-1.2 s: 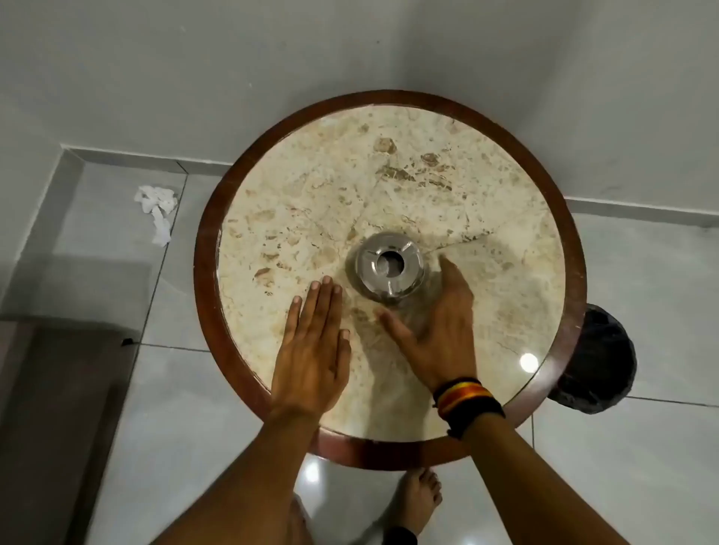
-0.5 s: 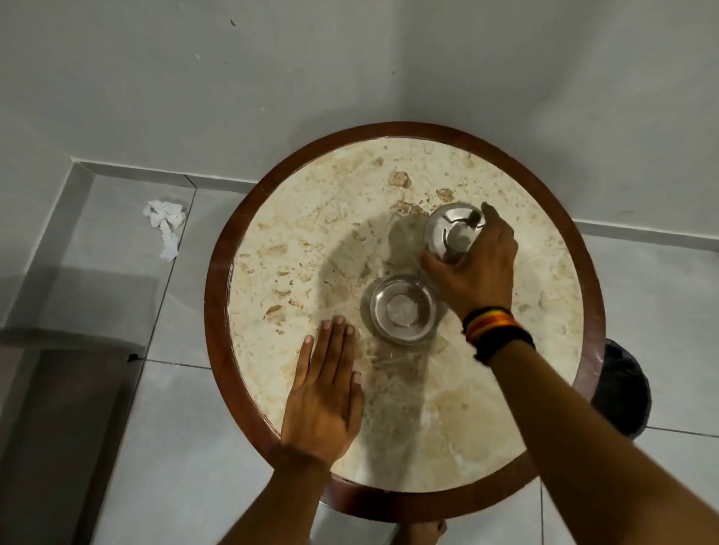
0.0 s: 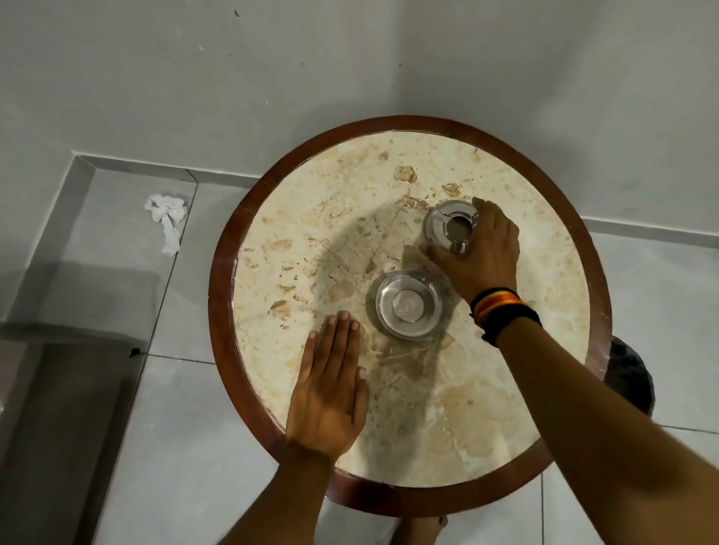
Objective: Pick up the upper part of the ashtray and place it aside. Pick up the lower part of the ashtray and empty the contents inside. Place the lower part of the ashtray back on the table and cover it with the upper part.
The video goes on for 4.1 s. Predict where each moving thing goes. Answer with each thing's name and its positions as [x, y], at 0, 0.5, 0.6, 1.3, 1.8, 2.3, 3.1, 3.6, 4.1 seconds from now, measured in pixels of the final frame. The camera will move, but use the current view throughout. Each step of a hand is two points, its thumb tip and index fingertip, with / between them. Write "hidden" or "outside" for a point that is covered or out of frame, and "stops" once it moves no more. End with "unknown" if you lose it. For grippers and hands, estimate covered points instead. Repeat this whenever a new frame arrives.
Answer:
steel ashtray lid with center hole: [454, 228] [457, 229] [457, 229] [457, 229] [457, 229] [457, 229] [457, 229] [452, 232] [460, 246]
steel ashtray bowl: [408, 305] [408, 305] [415, 299] [632, 386] [595, 397] [666, 320] [415, 315] stops
left hand: [358, 369]/[351, 325] [360, 369]/[352, 323] [357, 369]/[350, 322] [378, 353]/[379, 306] [377, 355]/[380, 306] [373, 351]/[375, 305] [373, 350]/[369, 303] stops
right hand: [425, 242]/[475, 204] [413, 348]/[408, 335] [427, 346]/[422, 332] [642, 410]/[643, 400] [606, 419]/[604, 407] [671, 357]/[658, 358] [462, 273]/[482, 256] [424, 247]/[475, 200] [416, 273]/[465, 210]

